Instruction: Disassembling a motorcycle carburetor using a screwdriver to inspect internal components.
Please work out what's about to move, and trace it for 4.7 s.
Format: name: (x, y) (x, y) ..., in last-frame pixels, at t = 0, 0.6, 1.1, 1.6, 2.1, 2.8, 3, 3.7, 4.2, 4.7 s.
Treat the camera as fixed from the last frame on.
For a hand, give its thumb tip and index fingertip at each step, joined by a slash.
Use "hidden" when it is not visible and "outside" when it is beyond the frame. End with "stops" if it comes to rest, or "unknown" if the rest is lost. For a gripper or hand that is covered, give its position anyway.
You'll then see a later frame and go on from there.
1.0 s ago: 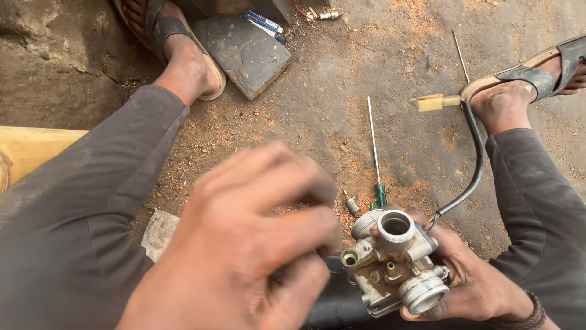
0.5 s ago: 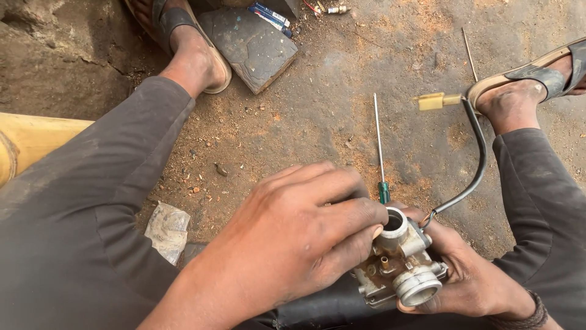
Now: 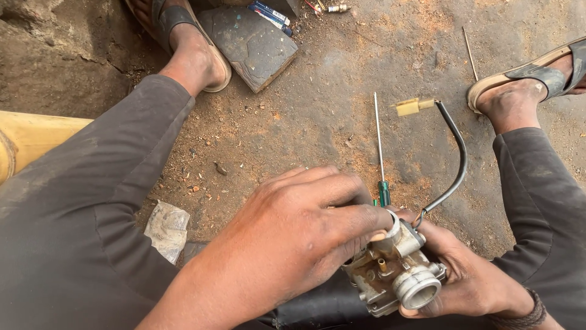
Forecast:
metal carburetor with black cable: (396, 266) (390, 266) (394, 266) (396, 263) (394, 265) (405, 285) (407, 289) (411, 291) (406, 235) (362, 185)
left hand: (368, 246)/(381, 219) (362, 249)/(369, 219) (353, 241)/(354, 228) (354, 242)/(354, 230) (356, 243)/(356, 228) (386, 261)/(375, 239) (391, 266)/(387, 248) (392, 267)/(395, 250) (344, 191)/(342, 190) (351, 167)/(362, 143)
right hand: (405, 307)/(384, 219) (400, 307)/(377, 218) (402, 306)/(377, 222) (404, 304)/(381, 217) (401, 303)/(383, 214) (420, 320)/(390, 234) (427, 322)/(392, 239) (442, 322)/(399, 240) (415, 285)/(407, 200) (401, 259)/(432, 137)

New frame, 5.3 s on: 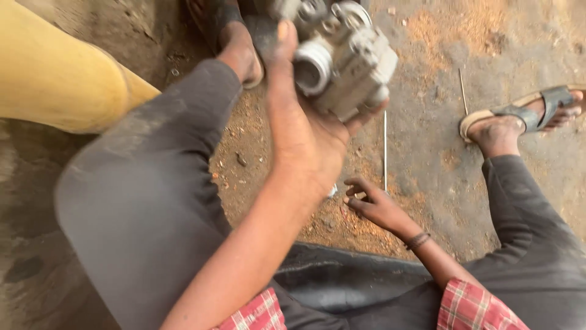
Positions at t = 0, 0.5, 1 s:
metal carburetor with black cable: (341, 60) (355, 73) (314, 72)
left hand: (291, 34)/(345, 38) (282, 30)/(366, 29) (244, 36)/(335, 38)
right hand: (348, 199)/(346, 181) (339, 196)/(352, 172) (394, 182)/(399, 174)

